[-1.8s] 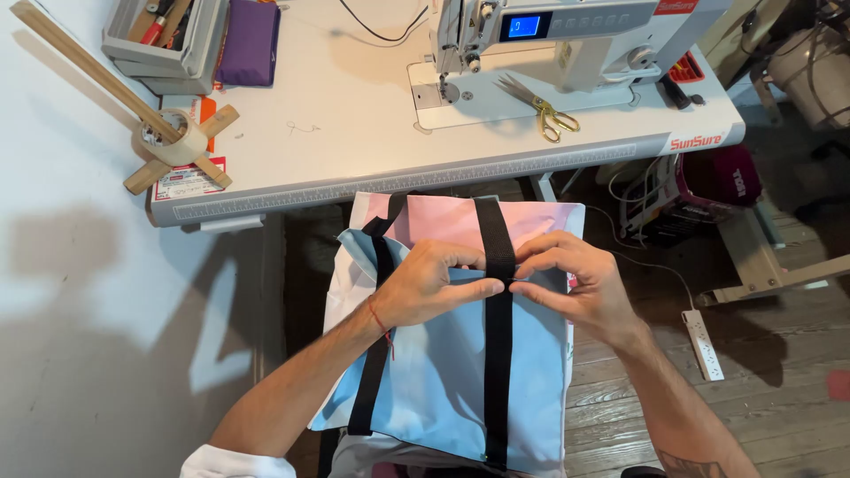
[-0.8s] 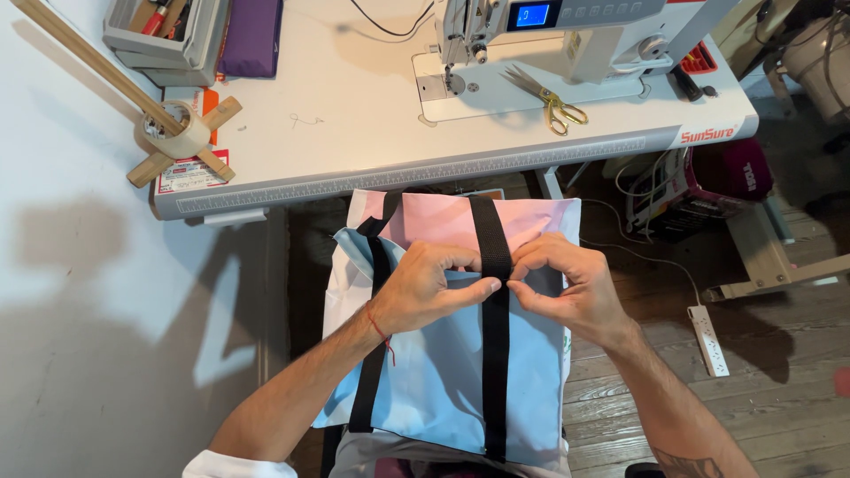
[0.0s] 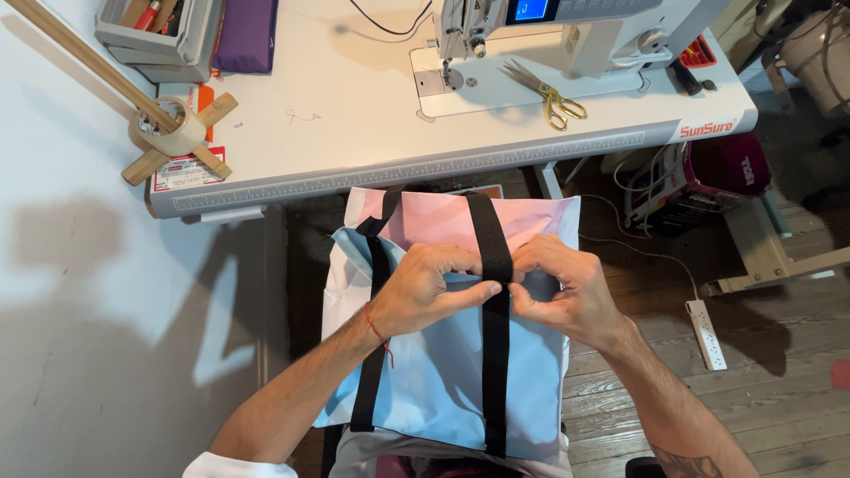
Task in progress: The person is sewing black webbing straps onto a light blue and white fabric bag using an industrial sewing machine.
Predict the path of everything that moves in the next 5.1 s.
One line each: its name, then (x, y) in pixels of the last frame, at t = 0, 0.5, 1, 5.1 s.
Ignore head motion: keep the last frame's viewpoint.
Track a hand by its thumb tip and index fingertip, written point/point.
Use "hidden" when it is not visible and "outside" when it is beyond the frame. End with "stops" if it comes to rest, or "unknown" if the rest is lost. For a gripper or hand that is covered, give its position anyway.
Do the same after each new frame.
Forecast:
light blue and white fabric bag with black straps: (448, 336) (446, 334) (450, 332) (234, 95)
left hand: (493, 292)/(496, 276) (498, 287)/(489, 263) (366, 241)/(356, 225) unknown
right hand: (514, 291)/(515, 277) (508, 288)/(495, 224) (517, 277)/(501, 222) (371, 141)/(388, 96)

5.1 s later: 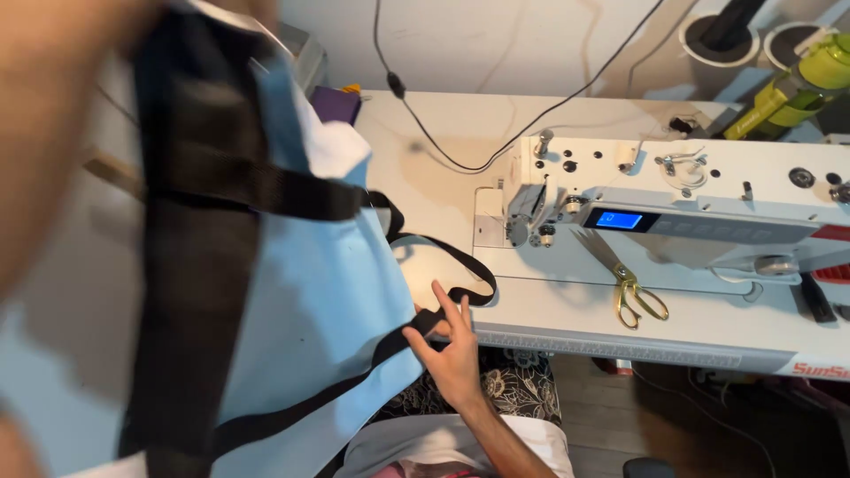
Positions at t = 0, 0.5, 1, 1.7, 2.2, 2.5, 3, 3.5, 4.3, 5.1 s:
light blue and white fabric bag with black straps: (272, 266) (344, 227) (348, 272) (291, 308) (299, 303) (333, 279) (357, 241) (346, 214) (353, 226) (368, 232)
right hand: (404, 330)/(435, 278) (416, 312)/(442, 271) (402, 300)/(400, 264) (401, 306)/(408, 269) (441, 296)/(446, 275) (494, 287)/(483, 286) (442, 298)/(445, 297) (458, 268)/(445, 257) (474, 329)/(454, 297) (481, 328)/(472, 301)

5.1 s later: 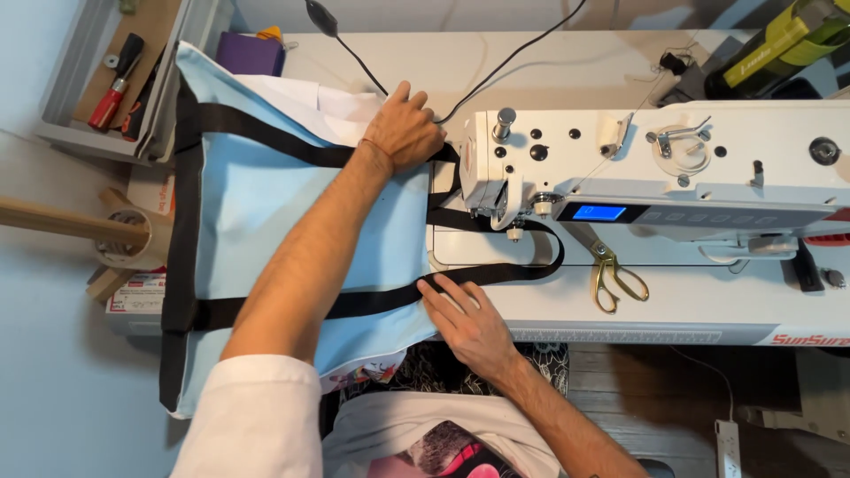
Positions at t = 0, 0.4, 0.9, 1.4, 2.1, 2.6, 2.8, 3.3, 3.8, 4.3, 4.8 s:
light blue and white fabric bag with black straps: (305, 228) (321, 239) (314, 244) (321, 246) (325, 249) (334, 205) (337, 201) (346, 181) (347, 175) (350, 181) (350, 183)
left hand: (441, 136)/(414, 143) (453, 141)/(427, 140) (438, 248)/(441, 216) (446, 237)/(443, 213) (456, 253)/(459, 232) (460, 201)/(470, 172) (468, 180)/(466, 163) (467, 170)/(458, 162) (470, 184)/(463, 165) stops
right hand: (442, 322)/(430, 294) (458, 326)/(450, 311) (456, 331)/(445, 314) (457, 328)/(450, 314) (483, 309)/(472, 284) (479, 286)/(476, 243) (477, 289)/(477, 242) (462, 289)/(466, 249) (453, 290)/(458, 251) (454, 286)/(454, 248) (456, 283)/(456, 247)

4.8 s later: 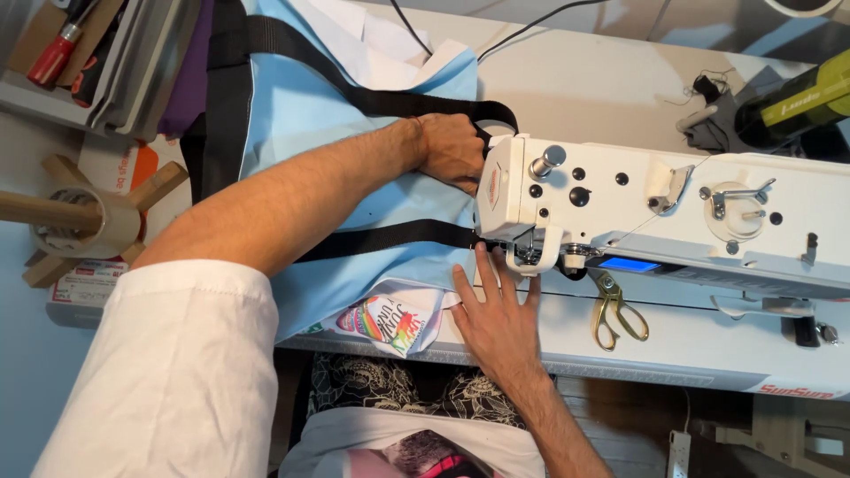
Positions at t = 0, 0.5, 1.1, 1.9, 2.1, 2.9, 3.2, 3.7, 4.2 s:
light blue and white fabric bag with black straps: (348, 179) (347, 170) (349, 178) (349, 167) (351, 161) (352, 164) (352, 164) (349, 165) (346, 160)
left hand: (480, 193)/(471, 170) (480, 192)/(469, 163) (440, 285)/(446, 262) (459, 263)/(468, 234) (461, 260)/(469, 236) (460, 264)/(467, 239) (459, 265)/(467, 242) (459, 264)/(466, 241) (460, 261)/(469, 235)
right hand: (454, 306)/(459, 267) (457, 306)/(460, 267) (456, 314)/(461, 269) (453, 316)/(469, 272) (454, 315)/(470, 272) (614, 363)/(644, 327) (663, 358)/(709, 333) (653, 335)/(715, 309) (652, 335)/(717, 308)

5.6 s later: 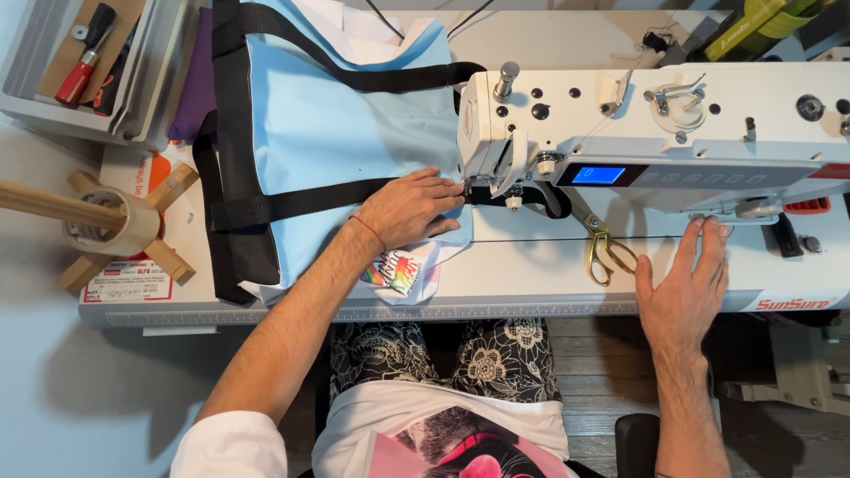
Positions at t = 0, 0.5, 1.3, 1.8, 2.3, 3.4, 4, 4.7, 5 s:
sewing machine reverse lever: (730, 220) (731, 220) (728, 224) (724, 225) (717, 228) (702, 231) stops
right hand: (642, 261)/(699, 223) (641, 262)/(698, 222) (640, 265)/(693, 224) (638, 266)/(692, 226) (649, 270)/(688, 230) (654, 267)/(667, 237) (654, 266)/(668, 235) stops

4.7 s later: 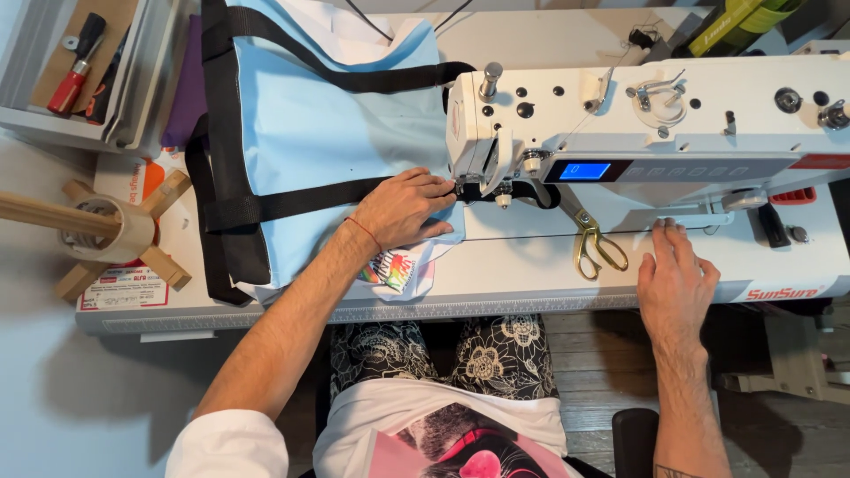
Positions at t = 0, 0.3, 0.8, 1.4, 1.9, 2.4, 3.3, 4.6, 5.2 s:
sewing machine reverse lever: (691, 220) (692, 219) (693, 217) (720, 208) (717, 211) (718, 212) (716, 216) (693, 224) (693, 222)
right hand: (646, 259)/(658, 227) (645, 257)/(658, 224) (647, 257)/(660, 224) (649, 258)/(684, 220) (644, 262)/(679, 224) (644, 265)/(680, 225) (641, 258)/(688, 217) (640, 257)/(660, 222) (642, 256)/(661, 223)

